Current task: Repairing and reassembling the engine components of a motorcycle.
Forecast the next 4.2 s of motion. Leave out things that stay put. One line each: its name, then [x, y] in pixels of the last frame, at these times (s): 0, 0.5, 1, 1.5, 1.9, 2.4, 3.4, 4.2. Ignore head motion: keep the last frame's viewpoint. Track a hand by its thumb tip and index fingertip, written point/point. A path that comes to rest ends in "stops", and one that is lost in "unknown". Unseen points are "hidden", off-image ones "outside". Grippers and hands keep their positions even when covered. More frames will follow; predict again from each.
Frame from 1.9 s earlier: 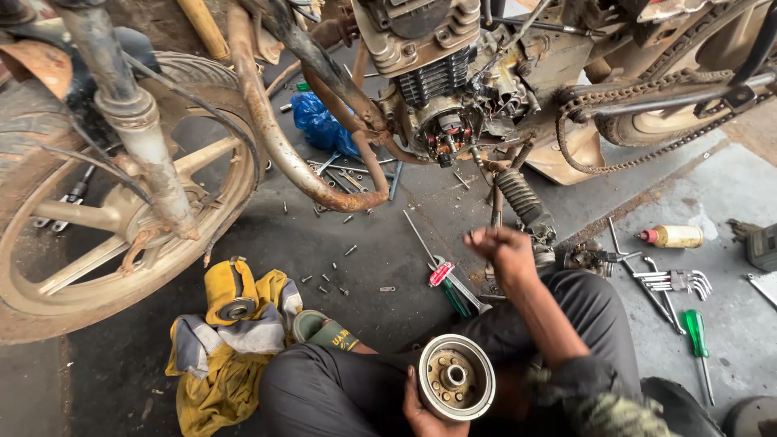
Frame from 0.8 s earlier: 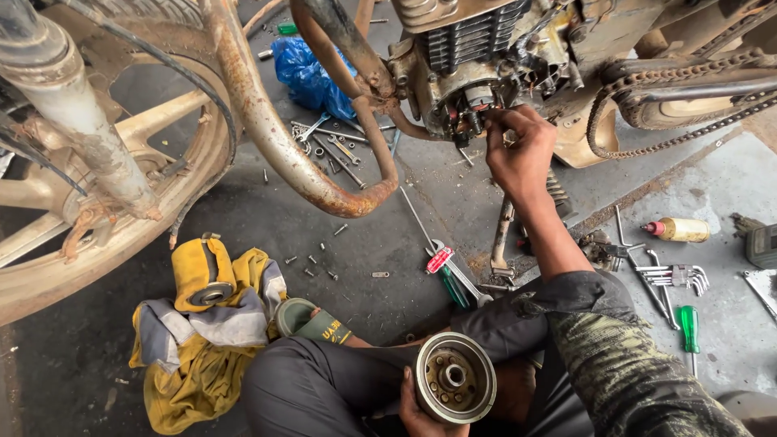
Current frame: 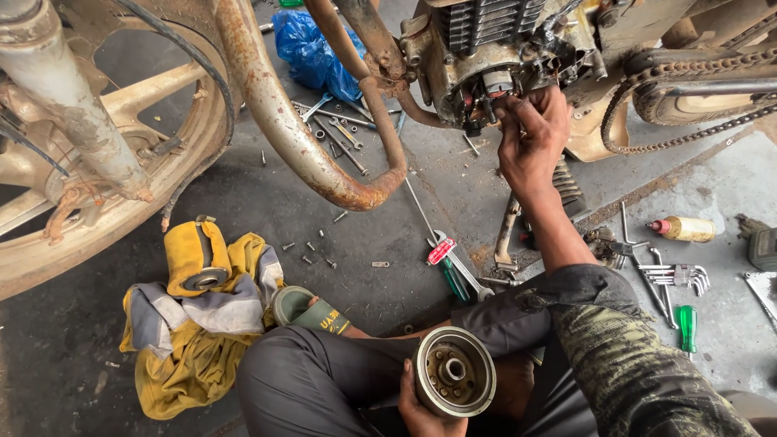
round metal flywheel rotor: [455, 371] [459, 371] [461, 372] [439, 342] [413, 319] [416, 317] [413, 311] [413, 311]
left hand: [404, 367]/[429, 345] [407, 363]/[434, 343] [407, 365]/[434, 343] [401, 319]/[423, 312] [391, 291]/[402, 290] [401, 292]/[404, 302] [446, 262]/[439, 252] [481, 140]/[487, 130]
right hand: [501, 109]/[507, 103] [501, 106]/[507, 105] [505, 104]/[510, 104] [501, 105]/[511, 105] [530, 114]/[534, 118] [529, 123]/[528, 124] [538, 126]/[539, 127] [499, 120]/[504, 116]

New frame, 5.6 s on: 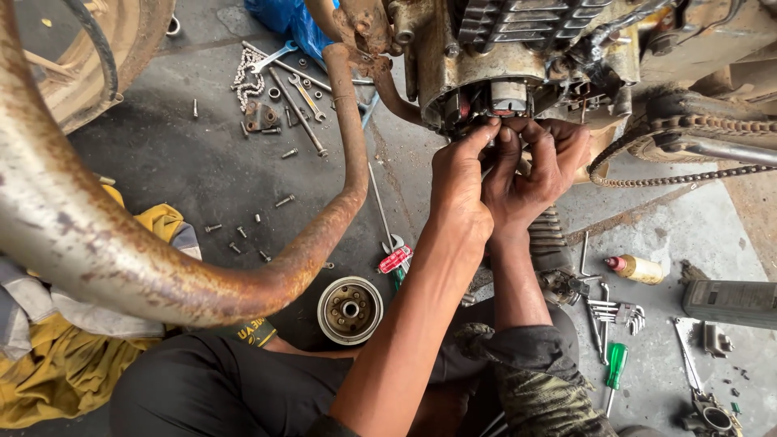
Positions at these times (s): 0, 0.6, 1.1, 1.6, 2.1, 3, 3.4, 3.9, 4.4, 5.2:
left hand: [489, 123]/[499, 121] [492, 122]/[497, 122] [482, 125]/[493, 134] [477, 127]/[486, 126] [459, 141]/[472, 132] [457, 130]/[476, 128] [465, 131]/[475, 126] [464, 128]/[476, 123] [467, 129]/[477, 123] [445, 172]/[436, 137]
right hand: [508, 126]/[519, 128] [498, 134]/[510, 119] [490, 136]/[493, 117] [480, 129]/[483, 109] [480, 123]/[488, 114] [485, 119]/[486, 114] [484, 121]/[485, 113] [486, 120]/[488, 114] [488, 123]/[491, 117] [524, 198]/[530, 198]

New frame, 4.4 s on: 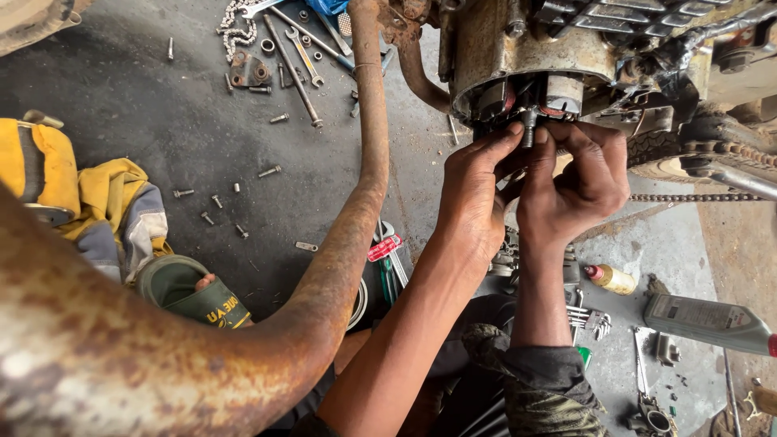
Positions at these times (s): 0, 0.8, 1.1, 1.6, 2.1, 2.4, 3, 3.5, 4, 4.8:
left hand: [513, 132]/[523, 127] [487, 178]/[481, 138] [520, 190]/[534, 132] [524, 156]/[507, 104] [509, 141]/[491, 92] [516, 131]/[505, 110] [523, 135]/[517, 114] [524, 157]/[526, 120] [516, 150]/[504, 104] [544, 153]/[543, 125]
right hand: [544, 130]/[551, 125] [570, 218]/[576, 218] [611, 231]/[618, 224] [626, 240]/[640, 230] [641, 247]/[658, 236] [629, 242]/[641, 232] [631, 245]/[632, 235] [622, 240]/[618, 231] [615, 234]/[616, 225] [645, 237]/[659, 229]

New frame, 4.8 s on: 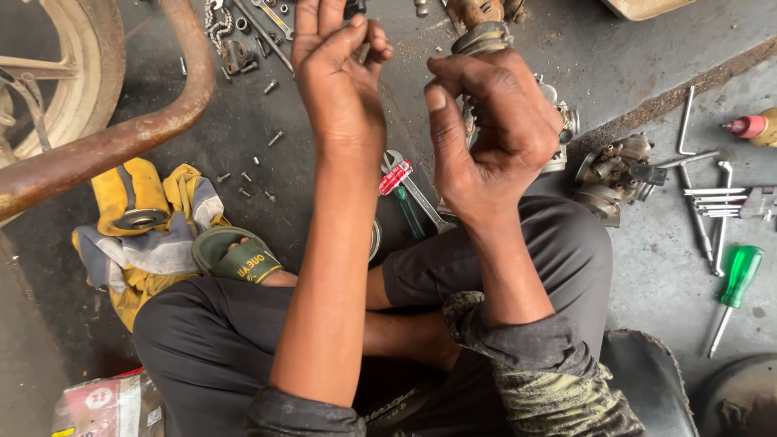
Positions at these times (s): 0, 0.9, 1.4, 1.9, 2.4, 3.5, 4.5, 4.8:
left hand: [360, 25]/outside [355, 44]/outside [400, 91]/[367, 24] outside/[366, 27] [382, 69]/[374, 69] [384, 267]/[395, 266] [319, 156]/[326, 141] [322, 85]/[322, 60]
right hand: [435, 82]/[441, 62] [426, 97]/[432, 90] [441, 78]/[452, 62] [451, 95]/[459, 77] [441, 107]/[443, 86] [373, 288]/[379, 284] [361, 73]/[393, 75] [342, 3]/outside

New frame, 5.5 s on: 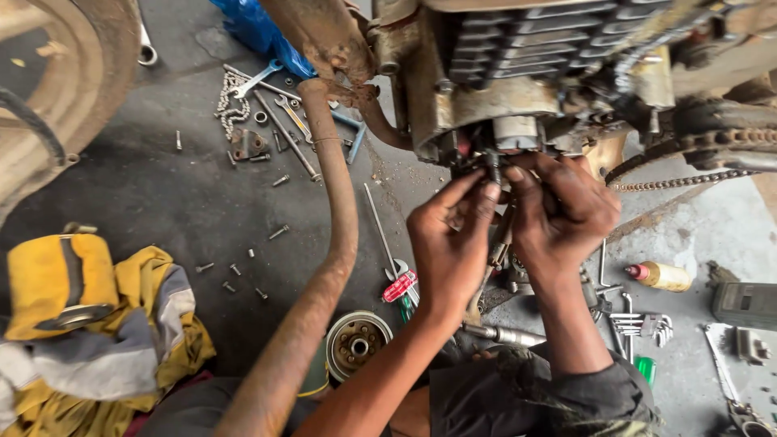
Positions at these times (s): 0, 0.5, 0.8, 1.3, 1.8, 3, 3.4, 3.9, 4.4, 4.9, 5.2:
left hand: [495, 194]/[492, 173] [497, 193]/[500, 177] [485, 192]/[485, 160] [479, 194]/[482, 162] [476, 195]/[483, 164] [425, 180]/[432, 164] [410, 204]/[418, 193] [500, 276]/[502, 264] [443, 310]/[449, 295] [428, 310]/[434, 297] [430, 314]/[435, 301]
right hand: [514, 163]/[520, 156] [523, 158]/[531, 152] [517, 159]/[525, 149] [525, 154]/[528, 155] [535, 154]/[533, 157] [644, 256]/[628, 269] [584, 296]/[582, 248] [597, 213]/[592, 201] [576, 201]/[575, 193] [603, 206]/[600, 199] [583, 194]/[584, 189]

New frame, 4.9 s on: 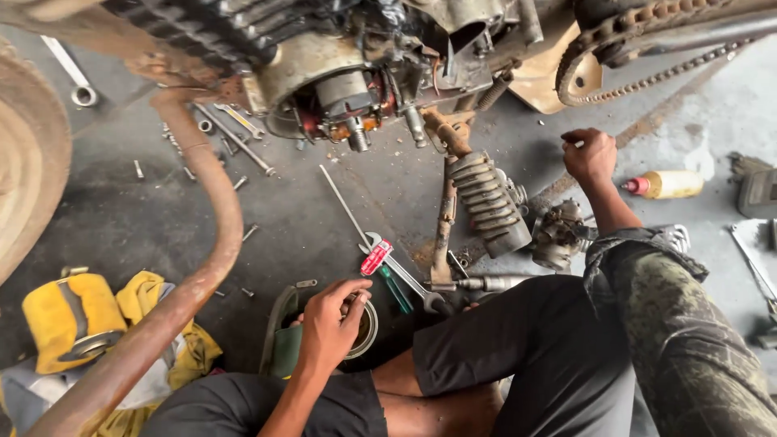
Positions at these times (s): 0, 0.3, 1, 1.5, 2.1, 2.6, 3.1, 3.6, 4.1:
tiny metal shaft key: [540, 121] [556, 134] hidden hidden [260, 147] hidden hidden hidden hidden
right hand: [567, 142]/[564, 135] [545, 134]/[546, 128] [581, 158]/[584, 136] [462, 169]/[466, 160] [380, 113]/[398, 108] [365, 112]/[391, 131] [349, 98]/[373, 131] [353, 102]/[378, 139] [354, 97]/[381, 142]

